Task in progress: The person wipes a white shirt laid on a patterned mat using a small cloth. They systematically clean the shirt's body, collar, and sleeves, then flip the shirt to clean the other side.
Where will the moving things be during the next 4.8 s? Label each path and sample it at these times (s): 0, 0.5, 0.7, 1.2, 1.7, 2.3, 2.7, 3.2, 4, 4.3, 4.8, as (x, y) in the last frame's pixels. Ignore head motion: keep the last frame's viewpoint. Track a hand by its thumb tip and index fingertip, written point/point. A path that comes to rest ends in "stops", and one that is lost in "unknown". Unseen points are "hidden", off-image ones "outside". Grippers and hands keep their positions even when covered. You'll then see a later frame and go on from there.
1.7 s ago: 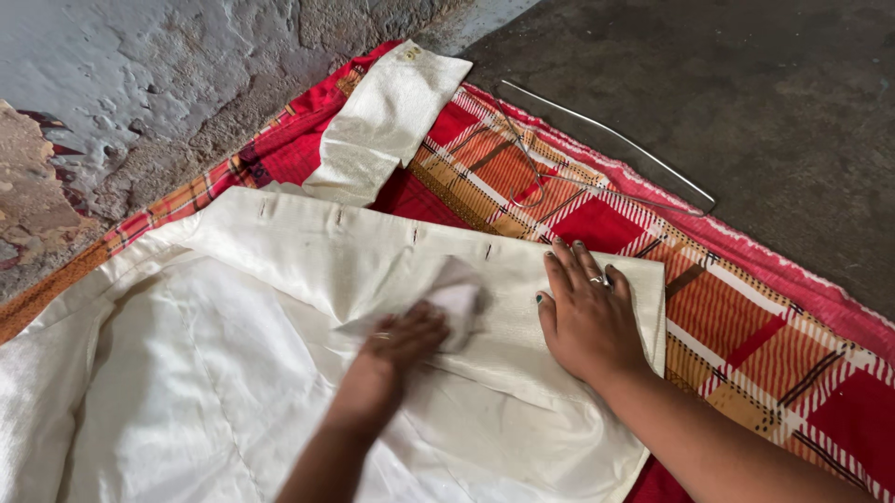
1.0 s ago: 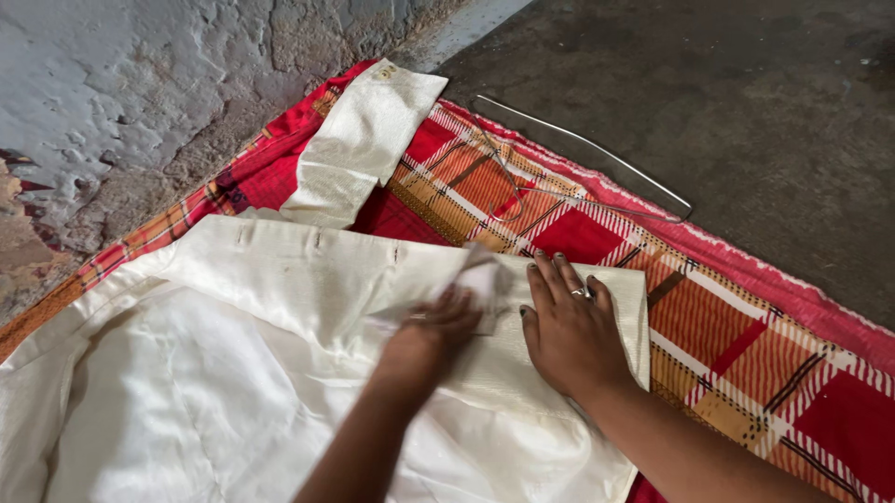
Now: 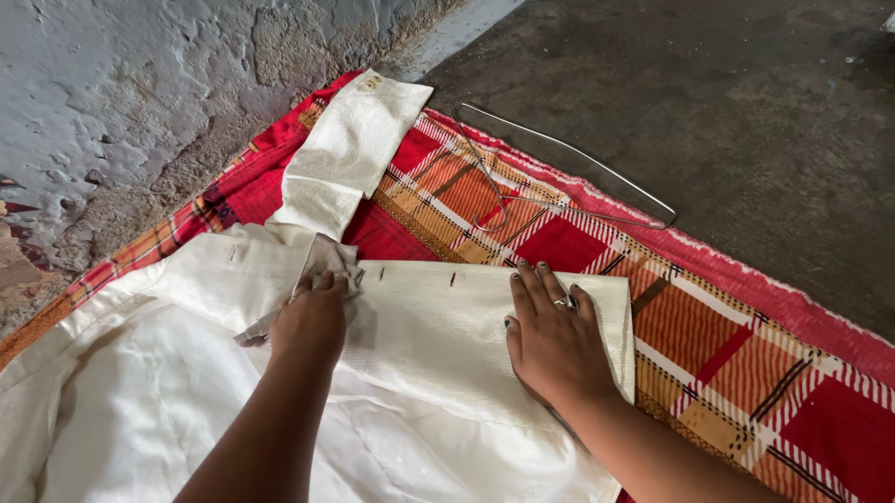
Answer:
small pale grey wiping cloth: (324, 274) (454, 330) (344, 320) (455, 306) (334, 282) (318, 288) (412, 269) (315, 291) (224, 291) (356, 279) (255, 256)
left hand: (339, 293)/(346, 264) (434, 401)/(460, 354) (334, 376)/(356, 336) (436, 347)/(460, 323) (340, 310)/(354, 283) (345, 320)/(355, 285) (437, 311)/(459, 288) (311, 346)/(344, 295) (230, 334)/(251, 296) (370, 342)/(393, 305) (274, 288)/(288, 266)
right hand: (516, 321)/(520, 280) (515, 324)/(520, 280) (516, 322)/(521, 279) (515, 324)/(522, 282) (513, 323)/(520, 279) (517, 325)/(521, 278) (506, 324)/(508, 278) (472, 330)/(489, 290) (374, 361)/(391, 306) (383, 376)/(407, 301) (378, 369)/(411, 286)

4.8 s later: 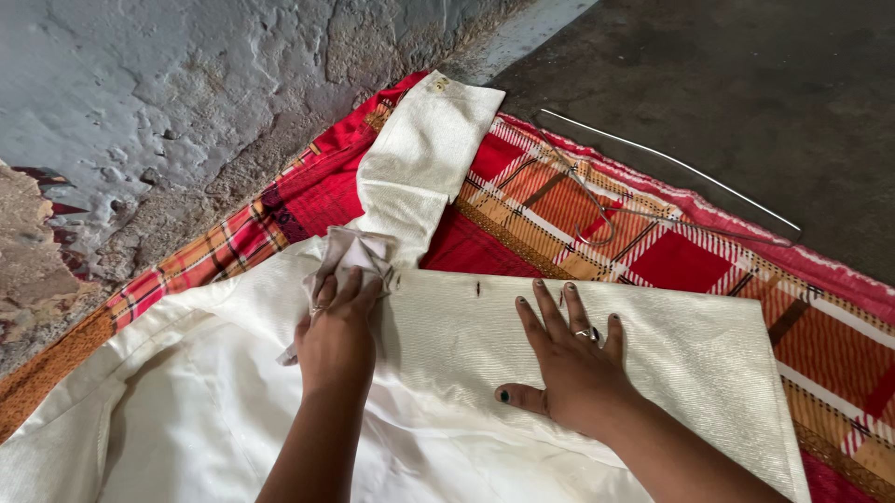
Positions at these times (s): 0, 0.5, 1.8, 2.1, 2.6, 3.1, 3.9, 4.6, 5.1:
small pale grey wiping cloth: (347, 265) (460, 286) (397, 293) (381, 294) (405, 278) (308, 314) (359, 269) (353, 284) (216, 296)
left hand: (368, 302)/(381, 277) (457, 334)/(477, 298) (402, 356)/(432, 312) (366, 355)/(390, 312) (400, 343)/(426, 289) (306, 355)/(321, 320) (362, 329)/(372, 288) (357, 336)/(366, 290) (236, 347)/(244, 308)
right hand: (499, 396)/(523, 303) (499, 398)/(524, 303) (496, 393)/(524, 297) (496, 393)/(523, 295) (491, 370)/(478, 311) (493, 368)/(475, 326) (382, 352)/(383, 304) (392, 348)/(392, 294) (375, 351)/(362, 294)

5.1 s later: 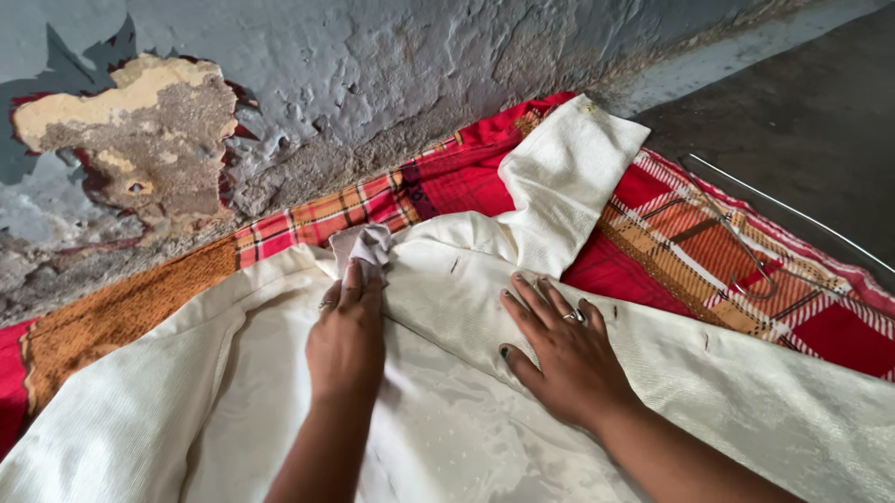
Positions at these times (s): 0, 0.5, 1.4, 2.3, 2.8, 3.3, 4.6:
small pale grey wiping cloth: (359, 253) (415, 268) (362, 257) (348, 231) (426, 260) (461, 257) (362, 238)
left hand: (365, 308)/(380, 272) (388, 326)/(405, 288) (369, 302)/(377, 281) (363, 274)/(372, 248) (413, 312)/(428, 281) (453, 338)/(474, 301) (355, 287)/(373, 253)

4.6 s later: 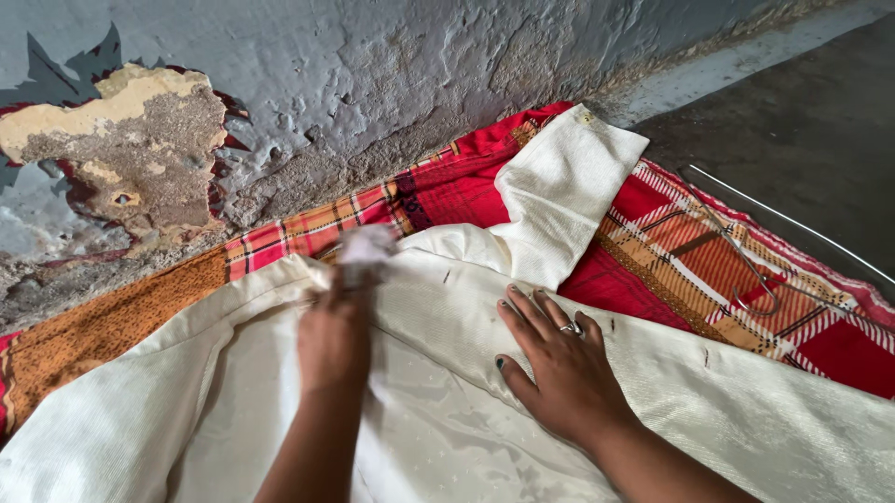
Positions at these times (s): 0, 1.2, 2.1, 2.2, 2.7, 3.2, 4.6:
small pale grey wiping cloth: (361, 253) (364, 267) (403, 265) (450, 268) (452, 266) (623, 294) (622, 328)
left hand: (353, 302)/(371, 268) (407, 327)/(387, 289) (415, 325)/(394, 289) (415, 322)/(394, 284) (449, 328)/(439, 288) (450, 319)/(438, 284) (532, 334)/(530, 293)
right hand: (507, 360)/(508, 303) (398, 312)/(361, 278) (437, 307)/(402, 277) (489, 317)/(447, 278) (472, 304)/(448, 273) (643, 361)/(611, 301) (649, 375)/(607, 317)

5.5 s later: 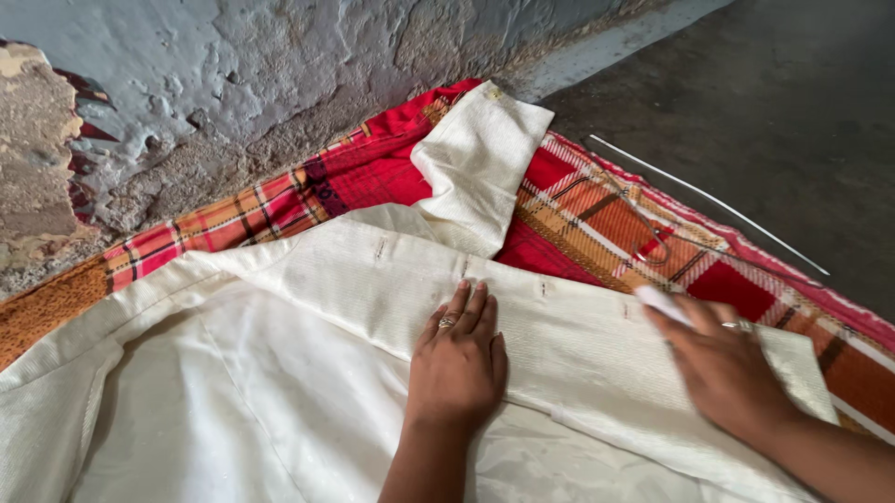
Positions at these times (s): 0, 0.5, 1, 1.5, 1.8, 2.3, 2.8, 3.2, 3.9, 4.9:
small pale grey wiping cloth: (663, 307) (567, 354) (775, 331) (690, 357) (808, 331) (648, 343) (735, 315) (755, 385) (609, 347) (772, 337)
left hand: (492, 336)/(487, 301) (559, 373)/(544, 331) (562, 367)/(546, 326) (589, 385)/(552, 328) (586, 378)/(549, 325) (588, 386)/(563, 334) (584, 382)/(558, 333) (589, 380)/(563, 328) (584, 381)/(559, 331) (580, 382)/(559, 329)
right hand: (668, 344)/(641, 302) (584, 397)/(549, 339) (780, 372)/(738, 314) (720, 387)/(667, 353) (825, 352)/(797, 304) (679, 370)/(637, 352) (759, 351)/(738, 287) (769, 414)/(742, 384) (642, 392)/(604, 358) (776, 376)/(747, 318)

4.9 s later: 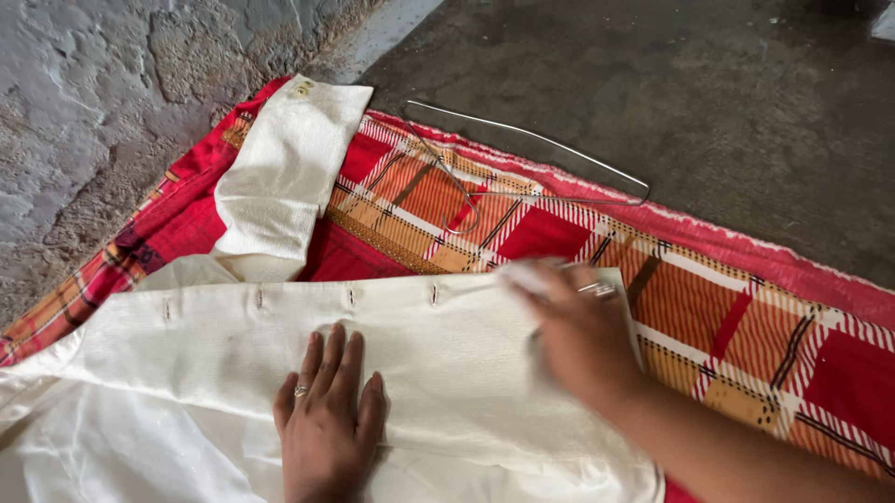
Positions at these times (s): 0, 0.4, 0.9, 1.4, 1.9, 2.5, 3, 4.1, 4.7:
small pale grey wiping cloth: (529, 285) (486, 316) (523, 410) (399, 392) (590, 294) (541, 261) (405, 355) (529, 324) (412, 309)
right hand: (543, 321)/(498, 276) (507, 334)/(467, 307) (553, 483)/(518, 409) (425, 425)/(387, 400) (615, 332)/(568, 285) (575, 319)/(527, 266) (425, 380)/(405, 349) (555, 360)/(503, 326) (425, 368)/(385, 349)

